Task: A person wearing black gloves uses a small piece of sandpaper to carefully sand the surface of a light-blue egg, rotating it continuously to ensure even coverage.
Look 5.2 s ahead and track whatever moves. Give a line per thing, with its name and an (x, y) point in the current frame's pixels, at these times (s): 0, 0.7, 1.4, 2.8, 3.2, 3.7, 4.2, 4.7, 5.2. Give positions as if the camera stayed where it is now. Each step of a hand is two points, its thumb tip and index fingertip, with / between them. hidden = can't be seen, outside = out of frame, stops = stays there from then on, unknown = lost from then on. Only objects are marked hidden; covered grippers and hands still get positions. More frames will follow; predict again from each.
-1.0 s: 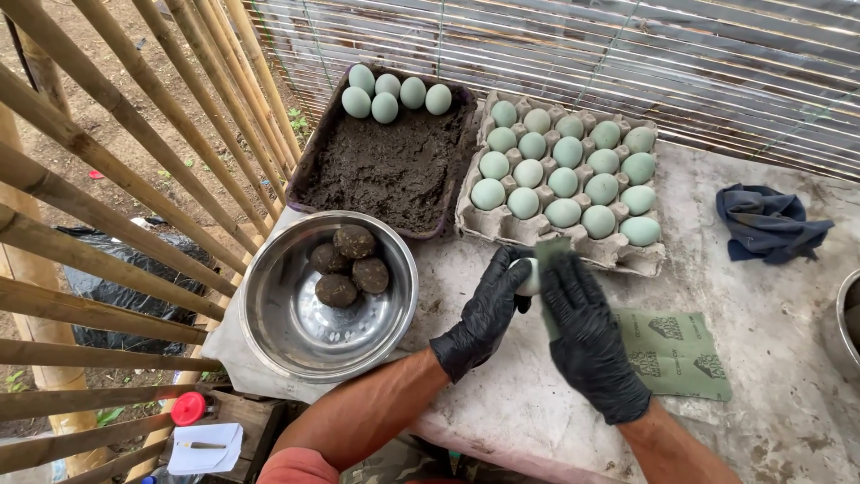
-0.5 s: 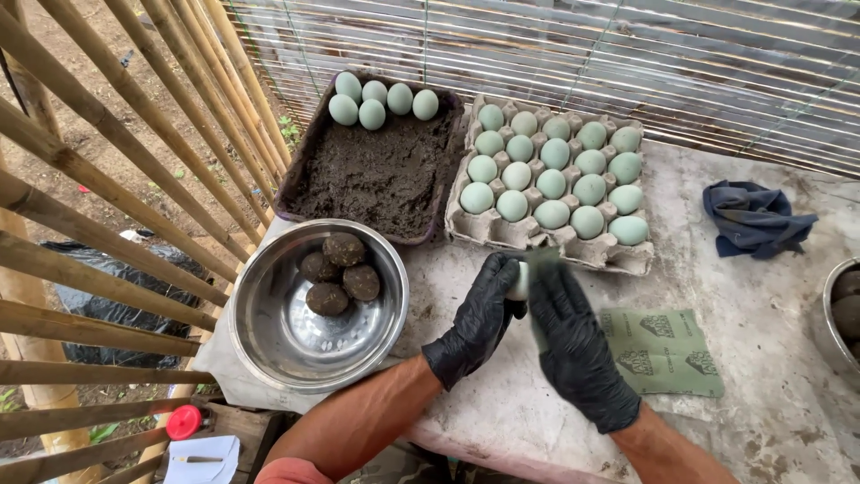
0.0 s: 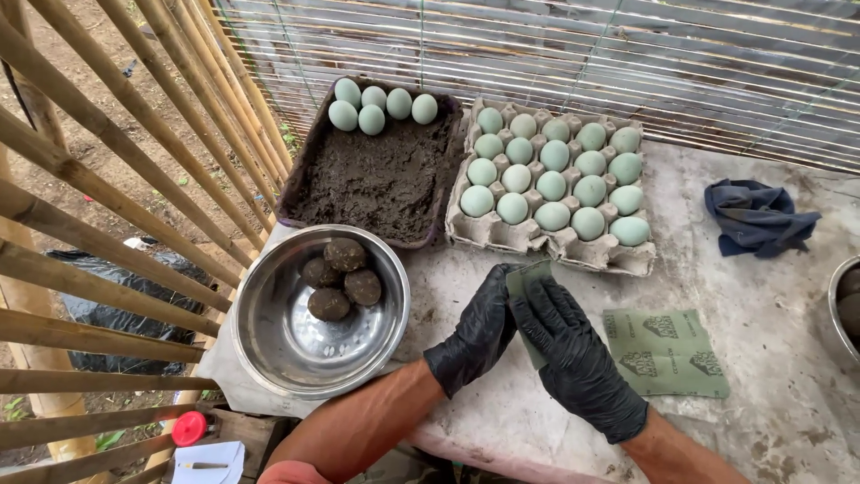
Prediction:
light-blue egg: hidden hidden (506, 282) (512, 281) (514, 284) (512, 287) (518, 282) (526, 296) (521, 283)
small green sandpaper piece: (529, 305) (528, 312) (513, 313) (520, 312) (531, 300) (540, 299) (517, 322) (548, 304) (539, 305)
left hand: (516, 278)/(531, 275) (513, 278)/(536, 284) (508, 262)/(519, 270) (500, 270)/(516, 267) (509, 264)/(534, 259) (486, 254)/(522, 259) (489, 259)/(531, 262) (508, 269)/(532, 276) (521, 274)/(531, 270)
right hand: (545, 336)/(519, 298) (536, 332)/(521, 303) (511, 347)/(498, 309) (526, 346)/(507, 311) (528, 346)/(512, 303) (534, 330)/(524, 291) (523, 340)/(511, 310) (545, 329)/(541, 291) (541, 336)/(535, 297)

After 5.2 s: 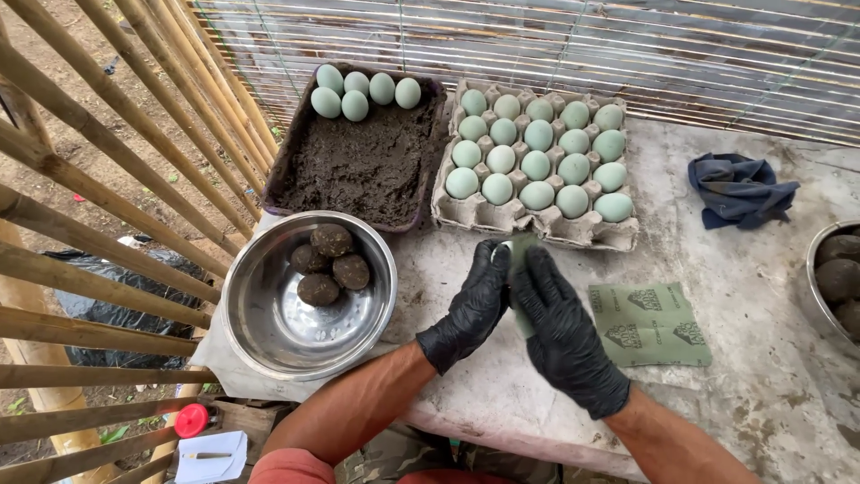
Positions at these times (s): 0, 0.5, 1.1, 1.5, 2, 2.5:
light-blue egg: (505, 261) (503, 254) (514, 271) (498, 253) (501, 251) (508, 243)
small green sandpaper piece: (521, 280) (509, 284) (531, 271) (495, 297) (503, 283) (529, 274)
left hand: (504, 251)/(515, 248) (499, 237)/(510, 237) (506, 247)/(522, 247) (489, 227)/(514, 226) (503, 233)/(508, 228) (504, 246)/(508, 217)
right hand: (525, 311)/(515, 271) (509, 319)/(502, 274) (529, 300)/(522, 253) (500, 329)/(479, 290) (503, 318)/(493, 273) (531, 299)/(524, 259)

